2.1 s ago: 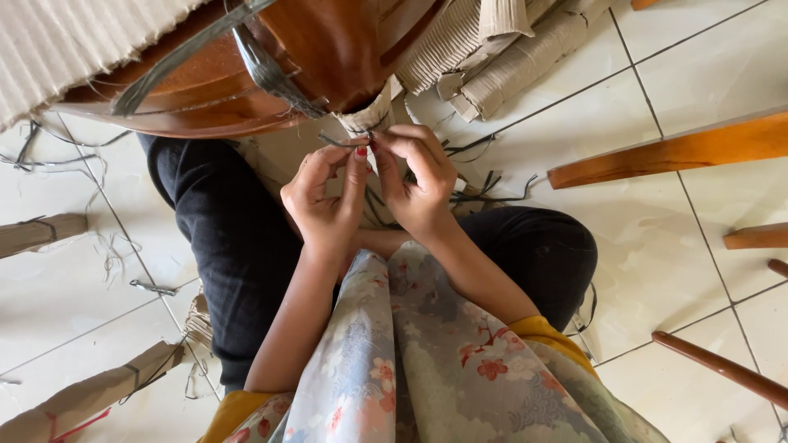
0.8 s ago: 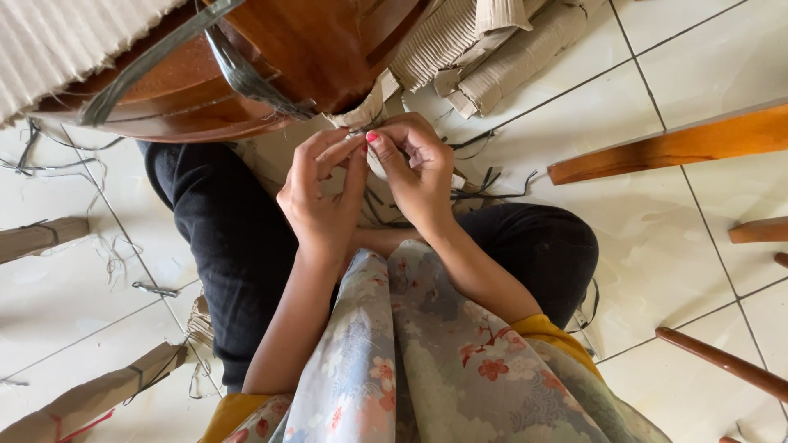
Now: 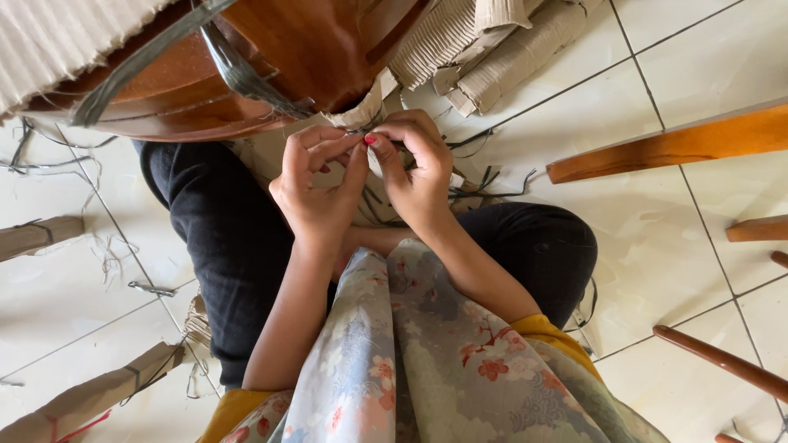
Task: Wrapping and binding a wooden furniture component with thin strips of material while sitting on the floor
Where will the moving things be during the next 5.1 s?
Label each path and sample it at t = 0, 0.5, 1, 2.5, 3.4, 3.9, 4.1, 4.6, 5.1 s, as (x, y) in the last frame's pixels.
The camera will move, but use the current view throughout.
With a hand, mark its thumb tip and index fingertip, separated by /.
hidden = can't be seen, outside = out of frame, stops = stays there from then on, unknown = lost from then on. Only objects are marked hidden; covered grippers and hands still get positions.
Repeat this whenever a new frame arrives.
grey plastic tying strip: (361, 133) (360, 137) (354, 139) (348, 146) (332, 147) stops
short folded grey strip: hidden hidden hidden hidden hidden hidden hidden (425, 183) (457, 129)
left hand: (359, 145)/(341, 137) (356, 142)/(344, 157) (350, 143)/(336, 171) (334, 162)/(288, 175) (343, 168)/(316, 161) (422, 279)/(424, 260) (418, 279)/(422, 258) (399, 273)/(402, 253) (352, 237)/(356, 215)
right hand: (370, 130)/(367, 134) (368, 131)/(368, 138) (362, 136)/(363, 140) (361, 141)/(359, 151) (433, 168)/(439, 151) (434, 207)/(432, 197) (417, 218)/(416, 204) (419, 190)/(413, 188) (462, 136)/(471, 125)

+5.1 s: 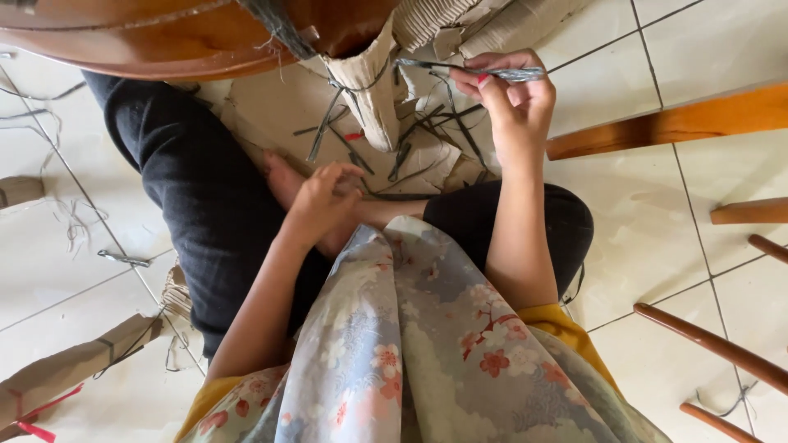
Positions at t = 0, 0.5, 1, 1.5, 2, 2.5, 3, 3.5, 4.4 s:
short folded grey strip: (478, 71) (440, 47) (409, 61) (294, 104) stops
grey plastic tying strip: (400, 160) (400, 160) (400, 160) (400, 160) (403, 148) (428, 103) (400, 62) (332, 97) (390, 137)
left hand: (354, 198)/(359, 174) (320, 123)/(286, 81) (314, 92)/(321, 70) (349, 163)/(313, 130) (392, 200)/(388, 179) (372, 188)/(369, 168) (314, 128)/(284, 83) (315, 112)/(323, 103) (390, 127)/(384, 127)
right hand: (481, 81)/(492, 68) (441, 55)/(431, 51) (420, 67)/(419, 65) (434, 133)/(437, 126) (400, 158)/(413, 154) (437, 115)/(433, 112) (410, 70)/(399, 77) (402, 84)/(395, 90) (393, 161)/(399, 170)

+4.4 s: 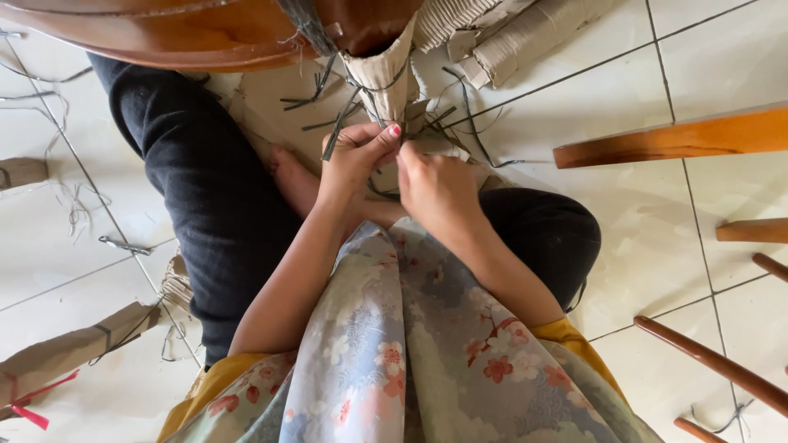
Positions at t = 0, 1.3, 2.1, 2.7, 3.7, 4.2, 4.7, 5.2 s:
grey plastic tying strip: (401, 137) (369, 135) (371, 132) (339, 125) (327, 116) (323, 119) (343, 126) (349, 134)
left hand: (401, 127)/(394, 126) (396, 152)/(391, 143) (366, 138)/(379, 150) (333, 120)/(337, 129) (374, 129)/(367, 124) (381, 129)/(377, 126) (388, 135)/(381, 125) (387, 137)/(381, 126)
right hand: (404, 161)/(410, 170) (399, 133)/(396, 128) (429, 107)/(425, 124) (392, 140)/(415, 152) (402, 126)/(423, 135) (394, 147)/(413, 153) (360, 169)/(371, 169) (393, 128)/(391, 131)

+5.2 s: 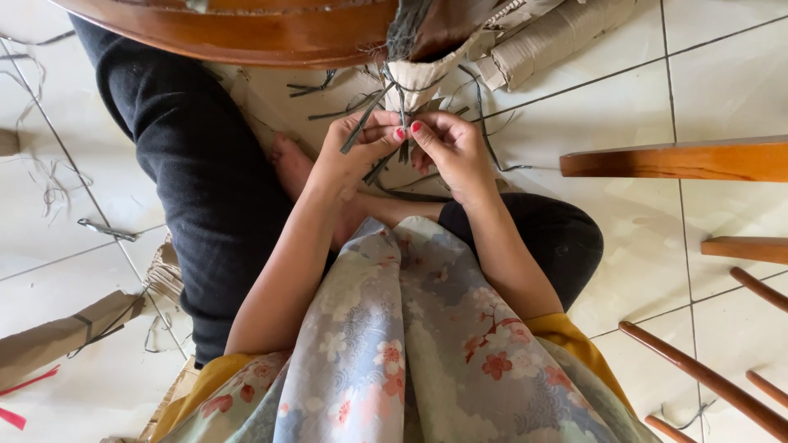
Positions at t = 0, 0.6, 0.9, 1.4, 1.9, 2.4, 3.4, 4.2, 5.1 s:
grey plastic tying strip: (405, 132) (405, 131) (404, 133) (406, 129) (409, 122) (408, 125) (405, 125) (406, 119) (411, 108)
left hand: (408, 133)/(401, 121) (407, 140)/(402, 121) (404, 137)/(405, 119) (397, 126)/(396, 127) (401, 136)/(398, 135) (400, 138)/(397, 136) (399, 130)/(398, 127) (392, 121)/(379, 121) (382, 135)/(384, 123)
right hand: (414, 124)/(410, 126) (404, 130)/(405, 131) (403, 131)/(409, 138) (409, 125)/(416, 121) (416, 128)/(412, 119) (416, 122)/(410, 125) (412, 128)/(409, 128) (428, 118)/(427, 125) (448, 113)/(452, 109)

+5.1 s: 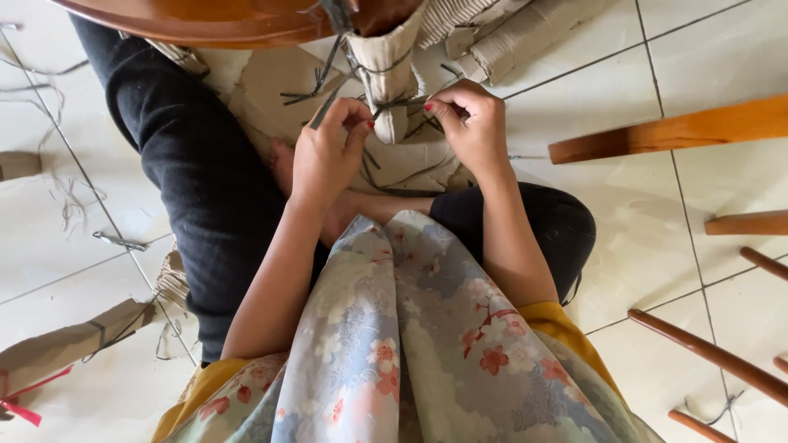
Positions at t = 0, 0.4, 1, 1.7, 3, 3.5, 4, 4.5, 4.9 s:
thin grey plastic strip: (416, 172) (416, 172) (416, 172) (416, 172) (391, 176) (441, 120) (455, 80) (442, 93) (431, 101)
left hand: (364, 131)/(364, 119) (376, 136)/(374, 123) (369, 179)/(370, 175) (359, 164)/(364, 162) (376, 194)/(373, 180) (374, 187)/(368, 189) (370, 186)/(371, 184) stops
right hand: (428, 107)/(431, 102) (466, 96)/(470, 95) (452, 137)/(451, 134) (443, 130)/(443, 124) (401, 171)/(393, 179) (436, 111)/(440, 108) (458, 90)/(462, 86) (448, 103)/(452, 88) (434, 110)/(434, 97)

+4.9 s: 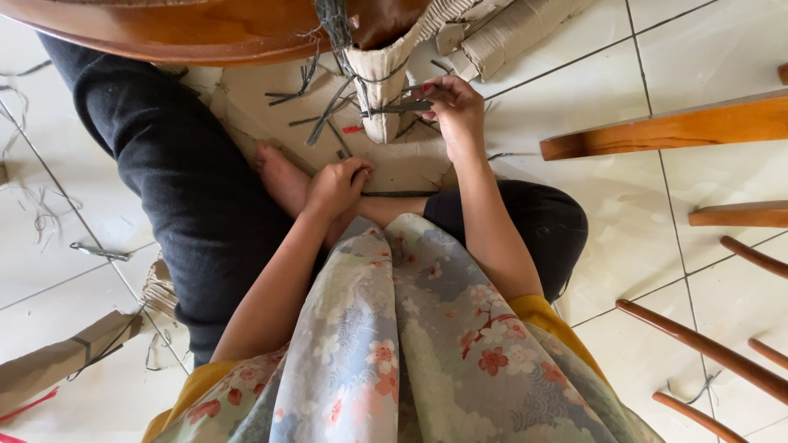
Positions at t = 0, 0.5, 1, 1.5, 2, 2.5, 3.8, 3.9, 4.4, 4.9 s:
thin grey plastic strip: (425, 87) (416, 97) (416, 97) (444, 74) (428, 71) (413, 78) (450, 73) (450, 68) (436, 84) hidden
left hand: (363, 176)/(368, 170) (362, 176)/(369, 170) (363, 173)/(368, 166) (347, 158)/(352, 149) (326, 140)/(311, 112) (354, 111)/(353, 107) (336, 146)/(342, 129) (334, 144)/(340, 129) (340, 138)/(343, 119) (361, 98)/(368, 83)
right hand: (428, 96)/(428, 83) (414, 106)/(413, 95) (418, 108)/(414, 95) (448, 80)/(442, 73) (421, 82)/(417, 80) (402, 97)/(401, 105) (451, 87)/(453, 88) (450, 72)/(450, 73) (430, 92)/(428, 92) (417, 93)/(424, 101)

